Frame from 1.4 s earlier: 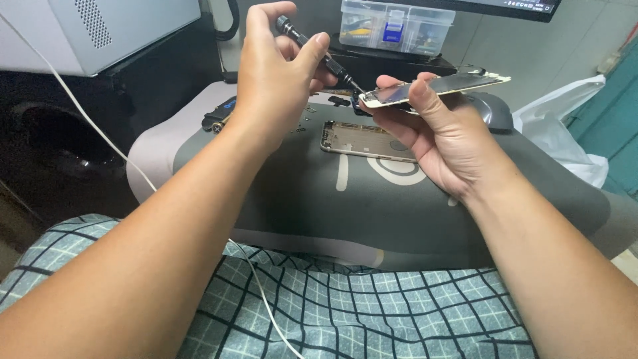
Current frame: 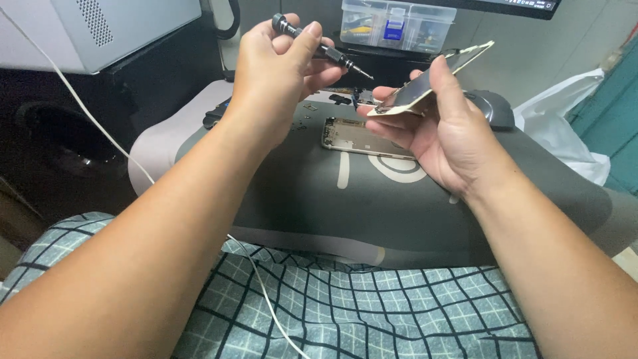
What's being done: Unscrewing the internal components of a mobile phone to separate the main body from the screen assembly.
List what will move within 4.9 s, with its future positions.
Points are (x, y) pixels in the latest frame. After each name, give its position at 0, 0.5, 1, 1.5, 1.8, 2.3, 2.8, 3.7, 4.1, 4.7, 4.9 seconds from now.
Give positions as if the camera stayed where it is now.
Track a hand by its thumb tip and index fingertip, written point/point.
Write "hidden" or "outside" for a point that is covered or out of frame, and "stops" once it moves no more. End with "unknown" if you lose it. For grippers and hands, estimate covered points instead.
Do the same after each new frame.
black precision screwdriver: (322, 49) (324, 56) (332, 67) (332, 69) (333, 68) (331, 63) (375, 59) (385, 64) stops
white phone screen assembly: (429, 82) (395, 108) (391, 110) (391, 110) (392, 110) (392, 112) (398, 111) stops
left hand: (314, 29)/(302, 23) (315, 41)/(294, 15) (330, 53)/(309, 30) (330, 53)/(308, 29) (332, 52)/(309, 28) (330, 47)/(306, 22) (391, 38)/(355, 26) (404, 56)/(381, 9) (403, 55)/(384, 2) (407, 55)/(387, 17) (406, 56)/(387, 14)
right hand: (439, 57)/(408, 81) (382, 104)/(380, 89) (379, 106)/(383, 99) (379, 105)/(386, 102) (378, 106)/(387, 102) (384, 114)/(394, 80) (401, 108)/(415, 69) stops

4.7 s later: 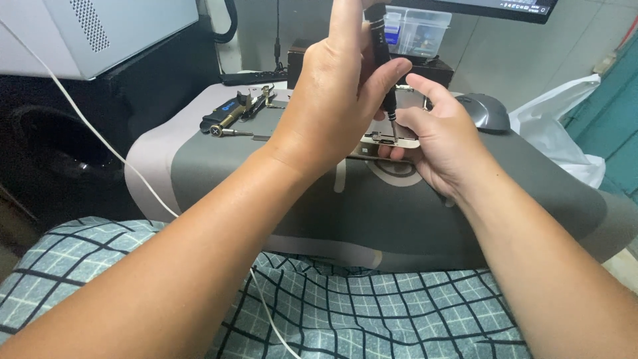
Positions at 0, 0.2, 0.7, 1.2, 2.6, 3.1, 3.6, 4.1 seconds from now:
black precision screwdriver: (383, 68) (383, 69) (396, 73) (394, 76) (398, 78) (400, 77) (401, 76) hidden
white phone screen assembly: (397, 116) (396, 117) (393, 117) (392, 118) (395, 118) (395, 118) (393, 118) (406, 103)
left hand: (401, 62)/(381, 25) (401, 63)/(382, 22) (404, 54)/(404, 12) (411, 40)/(405, 12) (408, 51)/(431, 2) (389, 56)/outside (396, 63)/outside (315, 25)/(317, 6)
right hand: (399, 116)/(408, 76) (399, 116)/(408, 77) (400, 118)/(409, 76) (392, 107)/(407, 75) (401, 118)/(412, 73) (396, 116)/(411, 74) (401, 121)/(410, 74) (409, 105)/(436, 75)

